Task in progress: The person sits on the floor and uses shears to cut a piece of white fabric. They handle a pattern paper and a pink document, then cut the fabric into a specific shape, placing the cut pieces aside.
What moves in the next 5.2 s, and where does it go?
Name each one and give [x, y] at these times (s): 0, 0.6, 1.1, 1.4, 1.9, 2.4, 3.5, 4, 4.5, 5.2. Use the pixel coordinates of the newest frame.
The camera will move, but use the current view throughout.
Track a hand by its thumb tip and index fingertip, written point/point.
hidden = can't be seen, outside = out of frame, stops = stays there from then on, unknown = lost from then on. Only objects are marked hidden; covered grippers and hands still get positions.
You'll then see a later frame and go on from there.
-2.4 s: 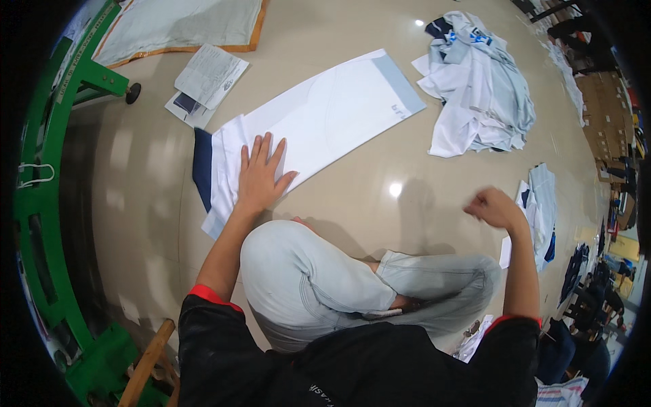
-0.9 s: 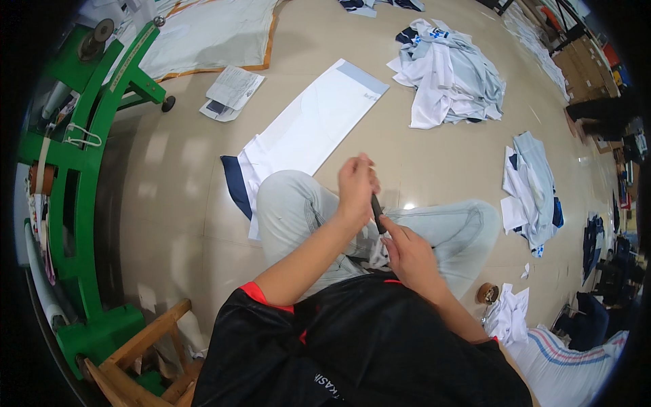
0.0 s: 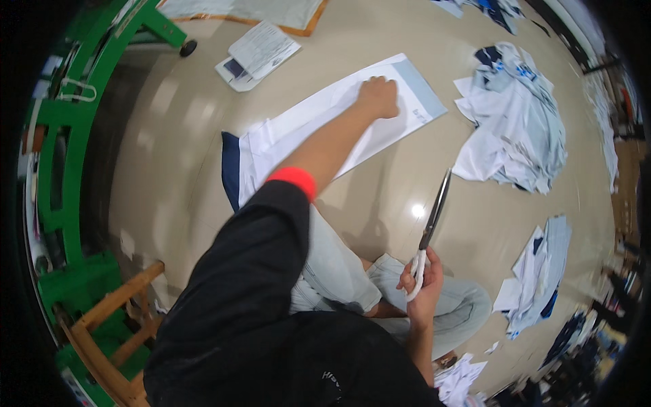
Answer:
white-handled shears: [427, 237] [381, 224] [388, 194] [386, 190] [386, 191] [379, 190] [362, 171] [361, 164] [360, 153] [356, 147]
left hand: [387, 107]/[387, 93] [315, 104]/[310, 84] [223, 146]/[194, 131] [224, 146]/[195, 129] unknown
right hand: [398, 274]/[423, 245] [380, 254]/[386, 230] [392, 222]/[393, 200] [390, 216]/[392, 195] [386, 217]/[391, 195] [380, 211]/[383, 194] [354, 187]/[358, 183] [346, 179]/[361, 172] [349, 163]/[354, 165] [344, 158]/[352, 160]

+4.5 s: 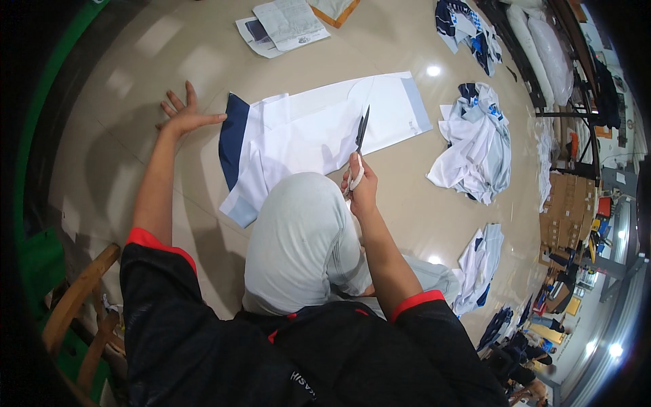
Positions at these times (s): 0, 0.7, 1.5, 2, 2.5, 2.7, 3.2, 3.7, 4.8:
white-handled shears: [359, 148] [356, 142] [360, 128] [360, 122] [362, 120] [365, 118] [370, 114] [376, 105] [443, 246]
right hand: [352, 155]/[347, 157] [347, 149]/[346, 153] [352, 133]/[346, 141] [357, 126]/[349, 136] [356, 120]/[351, 130] [363, 120]/[356, 132] [365, 116]/[361, 126] [373, 109]/[367, 120] [455, 280]/[429, 268]

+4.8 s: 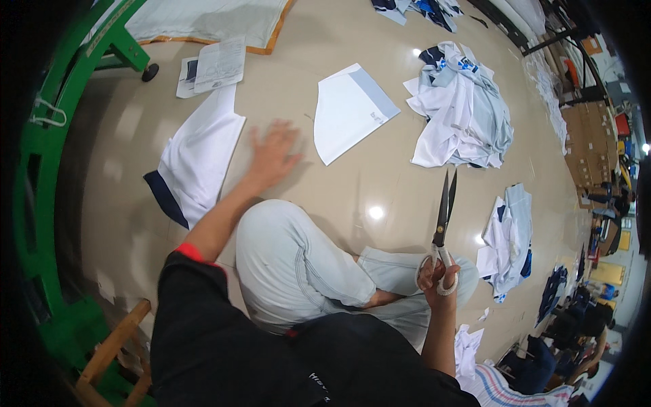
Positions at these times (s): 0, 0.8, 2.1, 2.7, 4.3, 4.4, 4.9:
white-handled shears: [440, 233] [418, 243] [380, 227] [379, 209] [373, 191] [375, 188] [375, 183]
white fabric with light blue band: [351, 110] [308, 107] [301, 156] [299, 136] [306, 133] stops
left hand: [296, 156]/[292, 129] [316, 149]/[319, 138] [301, 182]/[310, 157] [288, 182]/[301, 159] [285, 174]/[276, 140] [288, 170]/[278, 135] [290, 170]/[279, 137]
right hand: [460, 268]/[432, 260] [439, 284]/[410, 249] [392, 248]/[383, 229] [387, 228]/[380, 213] [379, 213]/[376, 196] [381, 208]/[378, 192] [380, 203]/[378, 187]

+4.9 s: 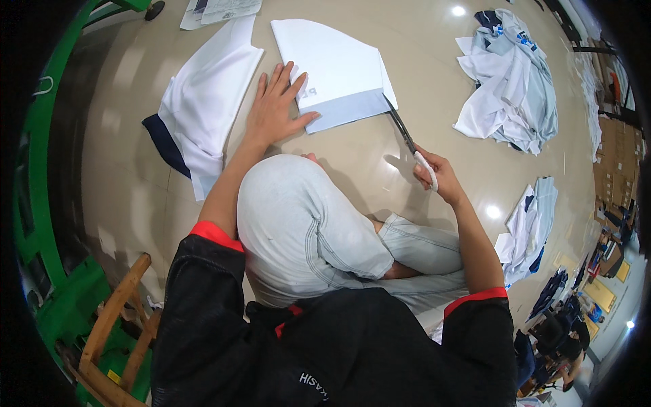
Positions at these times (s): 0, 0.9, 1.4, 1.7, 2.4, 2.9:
white-handled shears: [409, 141] [408, 142] [407, 143] [407, 143] [395, 137] [392, 136]
right hand: [413, 166]/[411, 146] [410, 167]/[409, 147] [407, 169]/[410, 148] [407, 168]/[408, 148] [386, 157]/[394, 143] [379, 158]/[395, 144]

